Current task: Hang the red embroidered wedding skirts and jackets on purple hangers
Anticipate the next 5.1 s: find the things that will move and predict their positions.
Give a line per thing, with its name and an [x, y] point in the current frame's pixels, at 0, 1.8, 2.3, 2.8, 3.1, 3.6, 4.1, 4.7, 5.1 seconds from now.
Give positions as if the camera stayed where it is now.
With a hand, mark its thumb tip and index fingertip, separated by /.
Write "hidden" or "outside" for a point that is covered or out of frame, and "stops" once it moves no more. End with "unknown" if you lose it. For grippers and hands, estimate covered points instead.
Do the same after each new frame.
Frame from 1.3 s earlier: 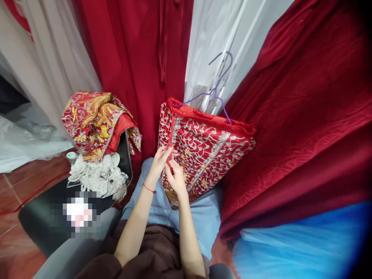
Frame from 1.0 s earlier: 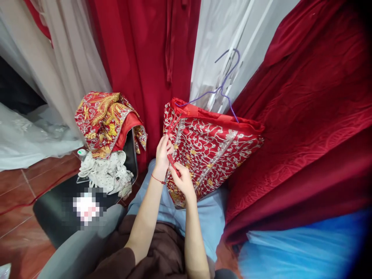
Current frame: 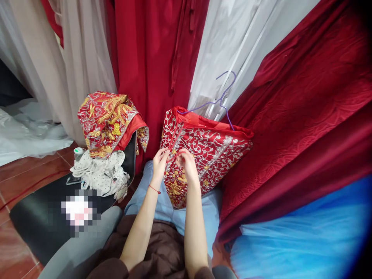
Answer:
left hand: [171, 151]/[169, 150] [166, 149]/[164, 148] [166, 117]/[167, 117] [183, 118]/[179, 122] [186, 119]/[182, 123] [180, 114]/[178, 118] [176, 114]/[176, 116] [187, 129]/[184, 128] [187, 121]/[186, 124]

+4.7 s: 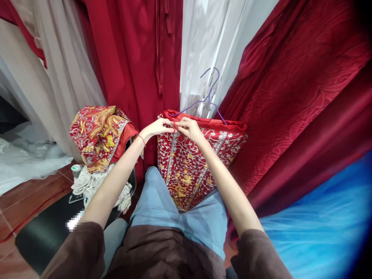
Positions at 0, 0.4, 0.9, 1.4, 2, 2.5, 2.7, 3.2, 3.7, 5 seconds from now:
red skirt with silver and gold embroidery: [193, 157] [192, 157] [193, 157] [194, 155] [192, 156] [193, 155] [191, 154] [194, 156] [201, 151] [201, 151]
red jacket with gold embroidery: [102, 136] [102, 136] [102, 136] [102, 136] [102, 136] [102, 136] [102, 136] [98, 134] [28, 145] [172, 184]
left hand: [178, 131]/[176, 130] [178, 123]/[177, 125] [168, 115]/[167, 115] [159, 115]/[163, 113] [172, 116]/[172, 112] [172, 115]/[171, 110] [156, 117]/[151, 107] [94, 146]/[90, 147] [89, 140]/[95, 127] [142, 165]/[132, 161]
right hand: [176, 126]/[172, 125] [178, 123]/[177, 123] [189, 122]/[187, 119] [192, 120]/[188, 117] [229, 130]/[230, 128] [231, 124]/[231, 123] [229, 125]/[229, 120] [166, 132]/[166, 124] [104, 134]/[85, 115] [198, 169]/[198, 172]

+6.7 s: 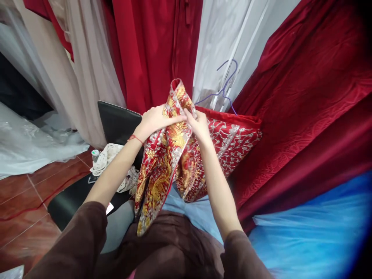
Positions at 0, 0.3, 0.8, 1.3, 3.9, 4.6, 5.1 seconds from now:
red skirt with silver and gold embroidery: [221, 149] [213, 146] [207, 154] [202, 152] stops
red jacket with gold embroidery: [166, 155] [156, 144] [151, 128] [164, 125] [191, 96] [193, 100] [182, 98]
left hand: [179, 119]/[171, 112] [163, 106]/[159, 106] [149, 85]/[144, 85] [190, 89]/[182, 89] [186, 92]/[175, 75] [185, 97]/[174, 106] [172, 91]/[173, 85]
right hand: [185, 108]/[184, 119] [178, 102]/[177, 106] [183, 104]/[190, 116] [204, 97]/[200, 102] [228, 93]/[221, 99] [232, 97]/[226, 103] [229, 97]/[222, 101]

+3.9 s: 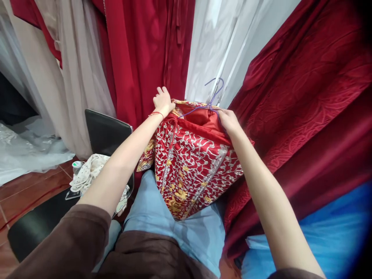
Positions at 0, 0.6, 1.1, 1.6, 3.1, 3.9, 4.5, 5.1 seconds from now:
red skirt with silver and gold embroidery: [192, 163] [195, 166] [196, 166] [197, 167] [201, 169] [209, 170] [207, 174] [207, 180]
red jacket with gold embroidery: [180, 110] [181, 114] [170, 111] [172, 108] [169, 146] [176, 146] [176, 147] [183, 143]
left hand: [175, 105]/[165, 89] [174, 110]/[164, 118] [162, 104]/[163, 98] unknown
right hand: [215, 109]/[209, 113] [219, 113]/[214, 117] [216, 113]/[210, 115] [216, 114]/[211, 118] [219, 123]/[218, 126] [230, 123]/[231, 126] [231, 151]/[231, 154] [237, 159]/[234, 164]

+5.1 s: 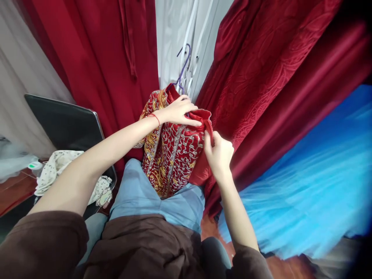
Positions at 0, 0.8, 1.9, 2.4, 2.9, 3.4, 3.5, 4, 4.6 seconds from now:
red skirt with silver and gold embroidery: [174, 155] [176, 160] [173, 154] [161, 153] stops
red jacket with gold embroidery: [156, 124] [156, 122] [162, 132] [153, 131] [168, 131] [176, 127] [178, 126] [171, 122] [175, 126]
left hand: [199, 120]/[195, 117] [200, 122]/[199, 110] [188, 113]/[194, 98] [157, 99]/[149, 96] [152, 83]/[149, 90] [164, 127]/[156, 118] [160, 126]/[157, 122] [168, 117]/[168, 122] [161, 138]/[163, 140]
right hand: [208, 132]/[206, 138] [200, 139]/[201, 141] [188, 149]/[189, 154] [211, 111]/[211, 119] [195, 101]/[193, 110] [174, 130]/[178, 133] [176, 132]/[177, 136] [167, 126]/[165, 126] [167, 130]/[166, 134]

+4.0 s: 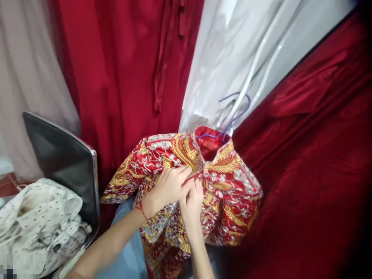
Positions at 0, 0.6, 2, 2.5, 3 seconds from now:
red jacket with gold embroidery: [192, 182] [193, 183] [197, 184] [194, 174] [194, 176]
left hand: [189, 177]/[187, 182] [170, 194]/[172, 196] [158, 231]/[159, 229] unknown
right hand: [184, 186]/[181, 183] [183, 191]/[179, 196] [192, 214]/[192, 212] [170, 238]/[173, 231] [168, 239]/[170, 255]

